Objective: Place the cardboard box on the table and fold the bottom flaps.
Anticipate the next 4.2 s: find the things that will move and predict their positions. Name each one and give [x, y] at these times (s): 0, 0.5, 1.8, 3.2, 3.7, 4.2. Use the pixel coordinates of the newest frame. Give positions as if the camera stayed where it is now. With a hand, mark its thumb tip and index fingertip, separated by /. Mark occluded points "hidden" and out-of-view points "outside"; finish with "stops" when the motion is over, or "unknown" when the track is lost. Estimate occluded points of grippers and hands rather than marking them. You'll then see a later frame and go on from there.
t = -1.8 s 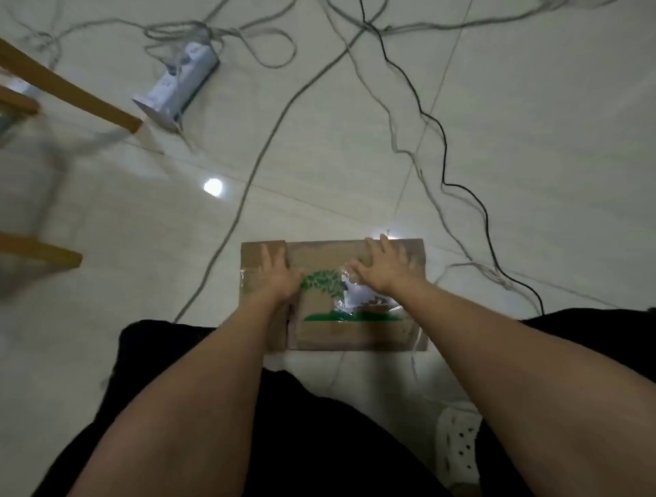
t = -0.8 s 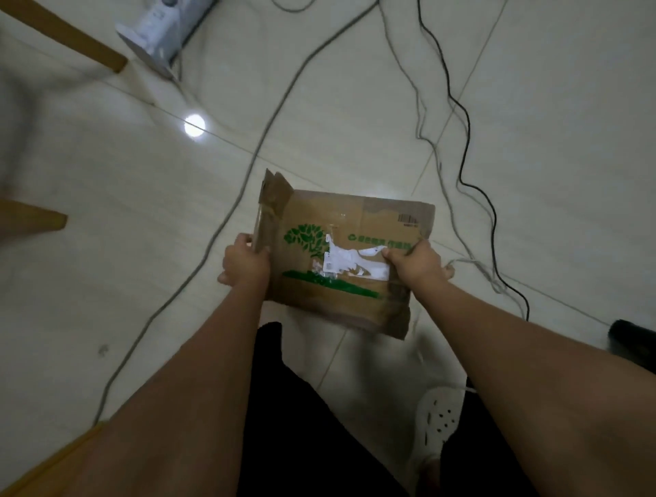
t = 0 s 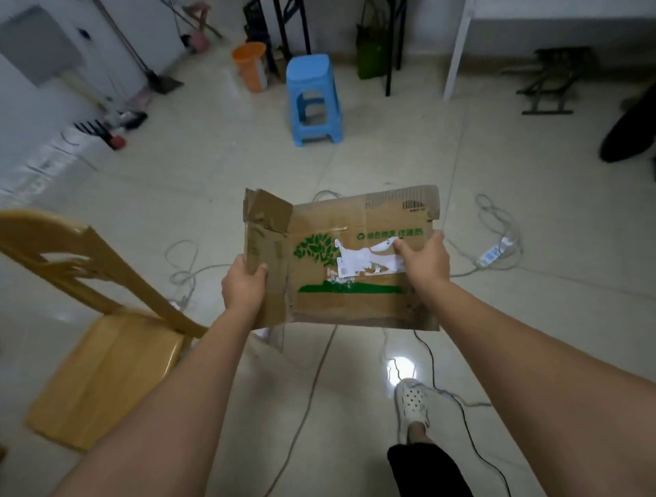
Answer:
cardboard box with green tree print: [343, 260] [374, 142] [265, 15] outside outside outside
left hand: [262, 261]/[258, 259] [297, 127]/[292, 129] [225, 10]/[225, 12] outside outside outside
right hand: [399, 237]/[419, 237] [426, 127]/[442, 131] [297, 3]/[308, 13] outside outside outside

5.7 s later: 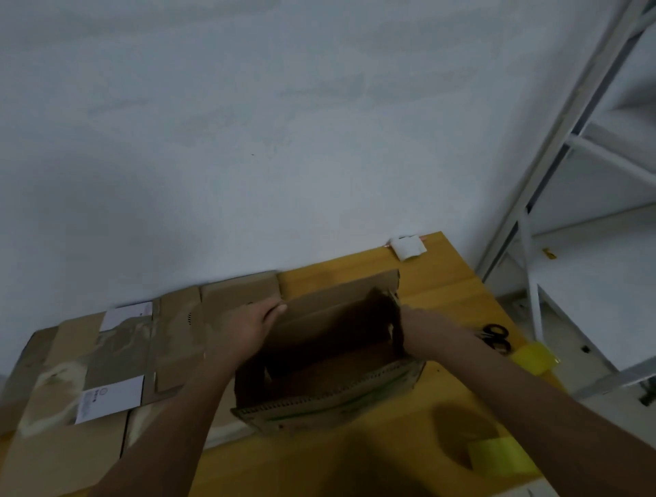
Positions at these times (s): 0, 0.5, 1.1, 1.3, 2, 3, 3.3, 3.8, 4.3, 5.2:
cardboard box with green tree print: [328, 357] [340, 351] [346, 358] [350, 353] [355, 350] [358, 358] [358, 353] [369, 352] [358, 344] [367, 344]
left hand: [282, 307]/[287, 308] [295, 299]/[300, 299] [304, 307]/[303, 316] [297, 301]/[299, 307] [288, 316]/[281, 290] [303, 366]/[265, 331] [304, 364]/[253, 324] [310, 354]/[303, 325] [291, 352]/[289, 330] [386, 374]/[372, 320]
right hand: [403, 336]/[403, 330] [425, 331]/[414, 293] [427, 340]/[418, 297] [427, 352]/[413, 307] [410, 331]/[412, 291] [446, 302]/[442, 300] [423, 280]/[424, 270] [420, 313]/[419, 295] [405, 305]/[407, 290] [415, 303]/[413, 292]

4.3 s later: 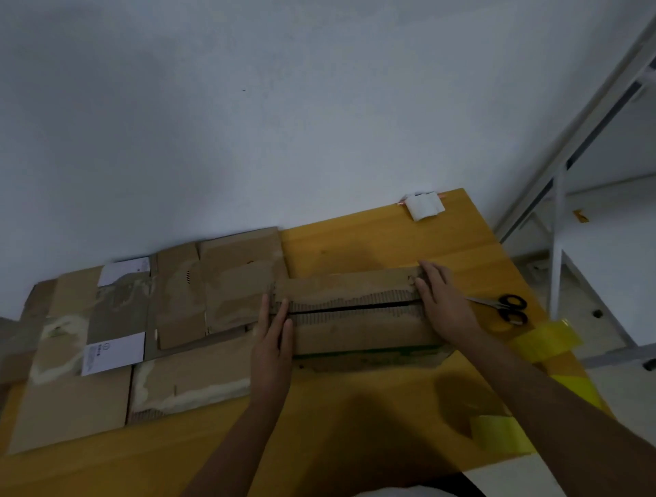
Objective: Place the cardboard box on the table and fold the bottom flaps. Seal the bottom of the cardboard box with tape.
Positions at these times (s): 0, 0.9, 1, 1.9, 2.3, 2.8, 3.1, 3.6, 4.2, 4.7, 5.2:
cardboard box with green tree print: [362, 318] [376, 318] [380, 321] [392, 329] [388, 331] [380, 341] [366, 347] [368, 337] [364, 348] [367, 367] [367, 367]
yellow packing tape roll: [544, 342] [544, 342] [544, 342] [567, 347] [546, 295] [381, 297] [386, 299] [380, 291] [378, 335] [371, 339] [359, 329]
left hand: [290, 322]/[288, 299] [390, 351]/[380, 291] [394, 353]/[387, 292] [399, 359]/[385, 300] [399, 360]/[386, 301] [401, 367]/[385, 302] [372, 378]/[363, 306] [376, 360]/[361, 302] [373, 378]/[355, 317] [325, 326]/[333, 326] [302, 320]/[287, 316]
right hand: [418, 277]/[421, 258] [429, 274]/[428, 261] [449, 270]/[442, 259] [523, 345]/[525, 356] [523, 280]/[511, 279] [378, 266]/[358, 268] [374, 262]/[367, 258] [367, 258]/[375, 272] [373, 305]/[382, 328] [355, 312]/[367, 327] [324, 316]/[321, 293]

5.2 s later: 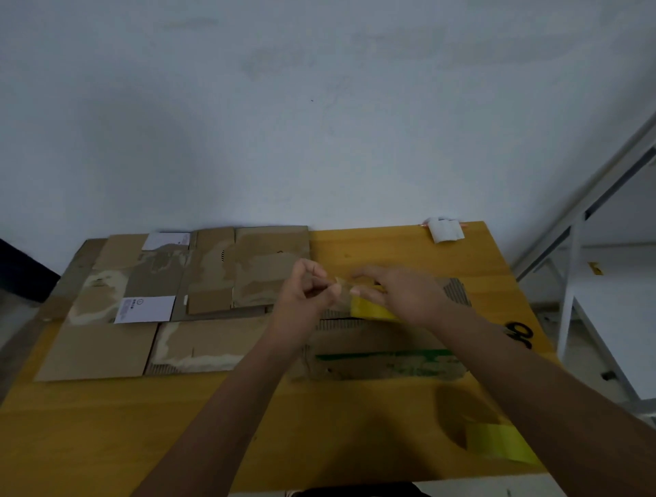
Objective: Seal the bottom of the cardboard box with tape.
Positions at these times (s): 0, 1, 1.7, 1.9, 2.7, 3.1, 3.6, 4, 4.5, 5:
cardboard box with green tree print: [381, 330] [386, 337] [380, 333] [387, 329] [397, 339] stops
yellow packing tape roll: [381, 304] [406, 289] [401, 294] [386, 305] [370, 320] [358, 314] [397, 316] [380, 318] [366, 320] [366, 321]
left hand: [335, 287]/[323, 280] [343, 351]/[341, 296] [334, 355]/[344, 302] [339, 358]/[350, 305] [328, 304]/[327, 321] [320, 311]/[313, 325] [316, 324]/[312, 330] [285, 320]/[284, 332] [292, 333]/[289, 342] [310, 339]/[313, 333]
right hand: [352, 289]/[350, 274] [385, 257]/[382, 264] [369, 266]/[369, 270] [352, 272]/[351, 276] [331, 292]/[334, 300] [330, 284]/[342, 285] [370, 288]/[377, 285] [341, 305]/[363, 307] [330, 306]/[358, 312] [329, 307]/[358, 311]

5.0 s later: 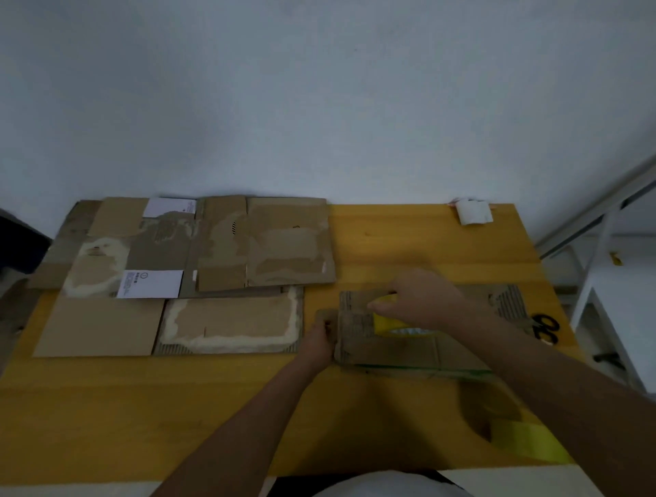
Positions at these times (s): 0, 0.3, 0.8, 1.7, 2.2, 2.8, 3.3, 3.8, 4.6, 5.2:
cardboard box with green tree print: [425, 330] [436, 327] [445, 312] [465, 288] [435, 288] [438, 291] [428, 302] [424, 298] [426, 292] [428, 293]
yellow packing tape roll: [406, 317] [408, 315] [439, 281] [476, 248] [431, 238] [429, 224] [436, 242] [430, 244] [452, 390] [436, 403]
left hand: [334, 326]/[335, 319] [365, 369]/[363, 290] [362, 329]/[380, 253] [390, 274]/[422, 209] [358, 273]/[382, 218] [414, 255]/[382, 232] [432, 362]/[413, 302] [448, 357]/[408, 296] [419, 356]/[407, 292] [409, 346]/[410, 290]
right hand: [367, 299]/[394, 303] [369, 297]/[404, 306] [449, 270]/[433, 268] [510, 237]/[478, 234] [455, 217]/[443, 224] [458, 222]/[446, 219] [444, 252]/[436, 247] [436, 259]/[429, 263] [455, 351]/[449, 370] [436, 369]/[472, 358]

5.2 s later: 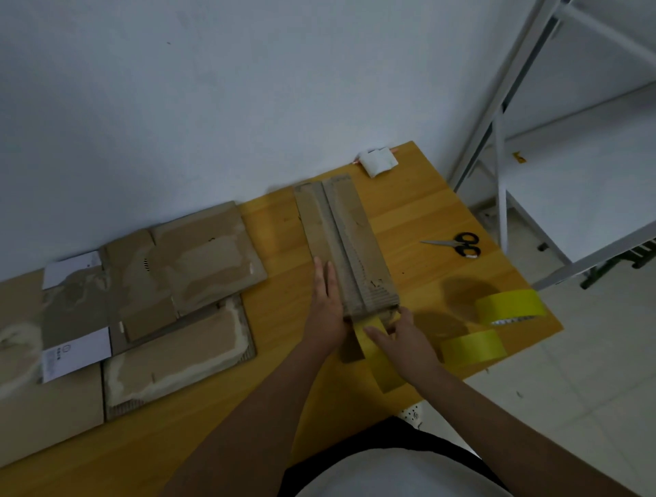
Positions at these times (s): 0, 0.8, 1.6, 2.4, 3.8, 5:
cardboard box with green tree print: [345, 256] [345, 257] [322, 241] [322, 239] [324, 240] [318, 250]
yellow packing tape roll: [380, 353] [382, 354] [376, 331] [378, 325] [375, 319] [370, 342]
black-handled scissors: [456, 244] [456, 244] [456, 244] [456, 244] [416, 253] [331, 275]
left hand: [347, 311]/[328, 260] [359, 325]/[333, 265] [365, 286]/[353, 255] [363, 297]/[347, 256] [361, 290]/[346, 254] [367, 317]/[354, 308]
right hand: [365, 324]/[399, 299] [367, 326]/[403, 288] [364, 316]/[386, 278] [367, 300]/[374, 304] [423, 261]/[426, 251] [350, 295]/[342, 274]

